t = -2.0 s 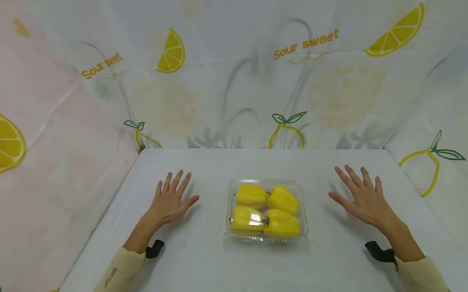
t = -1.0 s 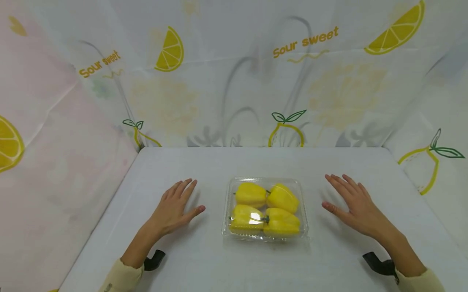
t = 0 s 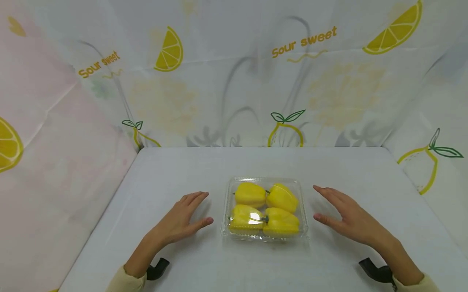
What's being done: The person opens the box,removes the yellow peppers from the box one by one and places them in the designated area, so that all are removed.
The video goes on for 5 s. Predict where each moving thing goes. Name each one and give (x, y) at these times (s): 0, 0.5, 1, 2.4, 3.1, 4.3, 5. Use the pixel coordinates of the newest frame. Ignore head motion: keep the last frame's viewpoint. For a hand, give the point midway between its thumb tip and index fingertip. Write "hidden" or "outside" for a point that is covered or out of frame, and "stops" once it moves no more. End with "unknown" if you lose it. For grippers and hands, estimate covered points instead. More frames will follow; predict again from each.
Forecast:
left hand: (206, 207) (213, 217) (217, 221) (220, 223) stops
right hand: (311, 203) (306, 210) (305, 215) (300, 221) stops

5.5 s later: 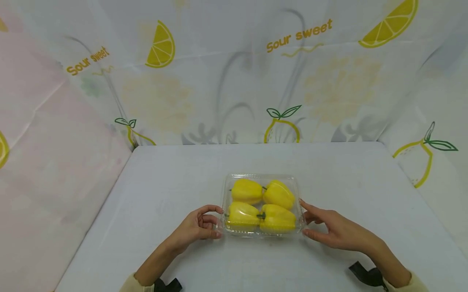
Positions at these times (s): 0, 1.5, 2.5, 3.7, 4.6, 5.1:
clear plastic clamshell box: (261, 206) (261, 205) (262, 205) (261, 195) stops
right hand: (298, 218) (302, 239) (311, 227) (301, 154) (286, 169) (285, 171)

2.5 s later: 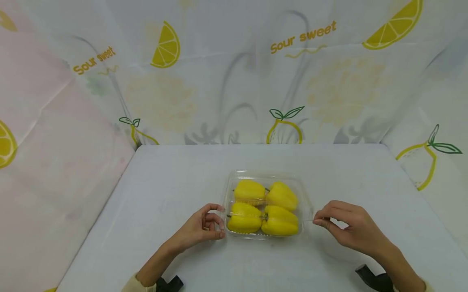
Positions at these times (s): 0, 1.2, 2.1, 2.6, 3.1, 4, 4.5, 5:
clear plastic clamshell box: (265, 204) (264, 195) stops
right hand: (313, 227) (304, 154) (288, 170) (287, 171) (294, 175) (298, 201) (296, 211) unknown

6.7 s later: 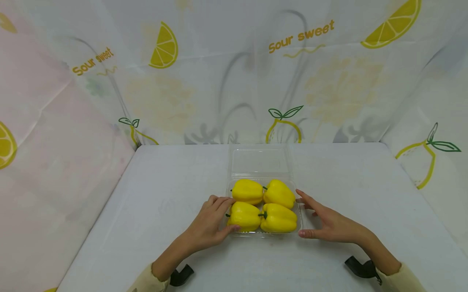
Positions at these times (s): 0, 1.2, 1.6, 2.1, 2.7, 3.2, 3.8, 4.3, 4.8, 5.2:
yellow bell pepper: (244, 217) (244, 215) (243, 213) (241, 210) (236, 208) (221, 201) (205, 192) stops
left hand: (235, 215) (233, 211) (233, 210) (228, 206) (222, 204) (206, 199) (190, 192) (190, 192) (192, 194) (194, 194)

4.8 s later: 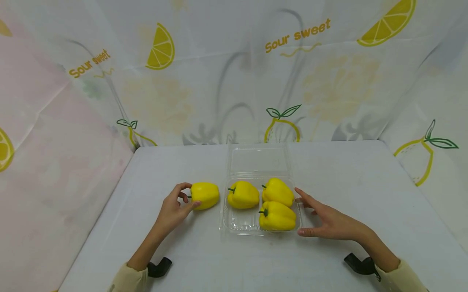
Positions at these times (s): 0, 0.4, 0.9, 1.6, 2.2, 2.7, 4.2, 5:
left hand: (191, 195) (192, 195) (192, 194) (193, 189) (191, 186) (195, 188) (244, 212) (263, 216)

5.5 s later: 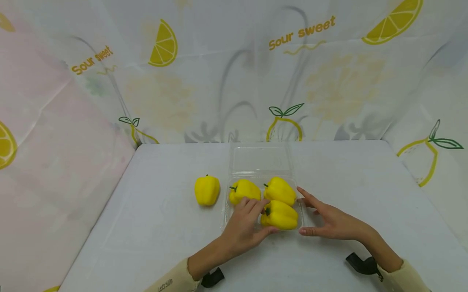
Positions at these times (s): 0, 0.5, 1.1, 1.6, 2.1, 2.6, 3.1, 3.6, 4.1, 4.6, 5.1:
yellow bell pepper: (280, 215) (280, 215) (279, 215) (279, 214) (276, 211) (266, 209) (253, 205) (241, 201) (222, 195) (205, 190) (193, 190)
left hand: (271, 218) (272, 217) (271, 215) (269, 214) (265, 211) (254, 210) (241, 207) (228, 203) (209, 198) (191, 193) (178, 192)

